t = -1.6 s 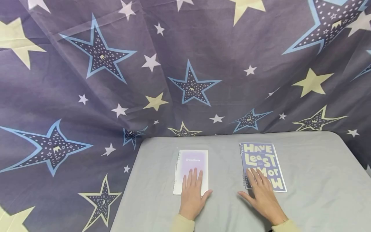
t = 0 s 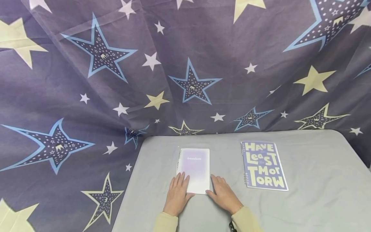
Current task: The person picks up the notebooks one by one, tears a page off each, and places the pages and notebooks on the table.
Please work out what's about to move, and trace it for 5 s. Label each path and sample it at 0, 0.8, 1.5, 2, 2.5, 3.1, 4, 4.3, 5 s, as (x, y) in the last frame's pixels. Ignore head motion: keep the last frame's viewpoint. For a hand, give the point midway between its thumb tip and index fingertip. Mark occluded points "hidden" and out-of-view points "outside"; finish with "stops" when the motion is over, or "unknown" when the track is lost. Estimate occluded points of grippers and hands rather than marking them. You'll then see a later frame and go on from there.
lilac and white spiral notebook: (194, 170) (193, 169) (192, 168) (192, 168) (191, 168) (190, 169) (185, 168) (182, 168) (179, 168)
left hand: (187, 184) (185, 182) (184, 182) (183, 181) (180, 181) (175, 179) (160, 175) (154, 176) (144, 177)
right hand: (204, 181) (201, 180) (196, 178) (193, 173) (185, 172) (176, 174) (167, 186) (167, 192) (167, 199)

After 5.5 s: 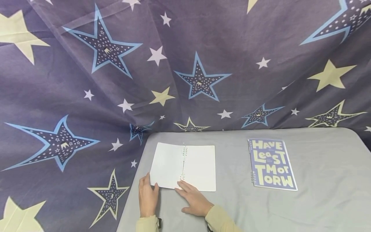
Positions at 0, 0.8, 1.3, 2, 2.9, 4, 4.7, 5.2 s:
left hand: (148, 178) (153, 178) (165, 175) (181, 180) unknown
right hand: (173, 198) (175, 196) (184, 176) (204, 156) (205, 152) (204, 147) (191, 162) (187, 171)

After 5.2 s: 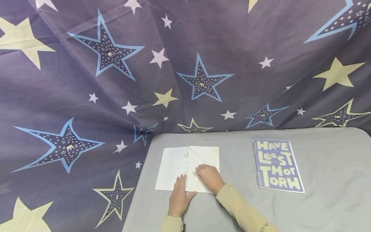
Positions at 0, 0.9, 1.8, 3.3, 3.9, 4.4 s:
white lined notebook page: (199, 170) (198, 173) (193, 177) (191, 211) hidden hidden
right hand: (191, 172) (189, 182) (184, 187) (184, 231) unknown

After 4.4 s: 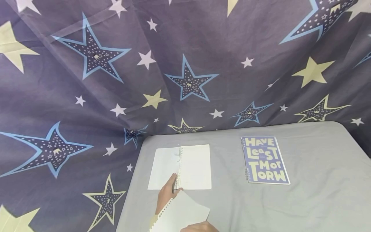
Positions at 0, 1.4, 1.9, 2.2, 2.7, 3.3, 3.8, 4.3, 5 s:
white lined notebook page: hidden (219, 189) (230, 198) (233, 201) stops
left hand: (175, 179) (194, 197) (209, 204) (212, 208) (214, 210) (214, 211) (208, 205) (187, 193) (158, 181)

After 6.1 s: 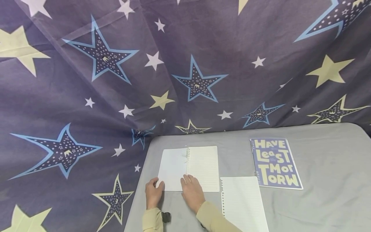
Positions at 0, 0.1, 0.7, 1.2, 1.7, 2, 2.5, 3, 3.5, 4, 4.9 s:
lilac and white spiral notebook: (188, 169) (188, 169) (188, 168) (187, 168) (187, 168) (187, 168) (188, 167) (190, 167) (191, 167) (193, 167) (200, 167)
left hand: (156, 179) (155, 179) (153, 180) (149, 178) (150, 175) (151, 173) (154, 172) (156, 172) (159, 173) (165, 175) (178, 176)
right hand: (177, 185) (177, 185) (178, 183) (178, 183) (178, 183) (178, 183) (179, 184) (178, 181) (169, 170) (167, 168) (185, 161)

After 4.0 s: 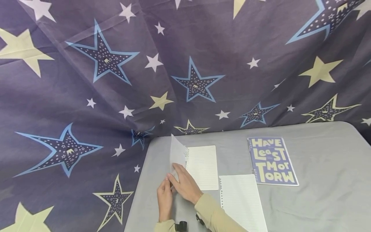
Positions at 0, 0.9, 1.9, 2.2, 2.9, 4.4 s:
lilac and white spiral notebook: (192, 166) (199, 166) (200, 165) (201, 166) stops
left hand: (164, 175) (178, 175) (186, 179) (187, 181) (189, 183) (232, 172)
right hand: (167, 167) (185, 160) (204, 165) (208, 170) (208, 173) (234, 170)

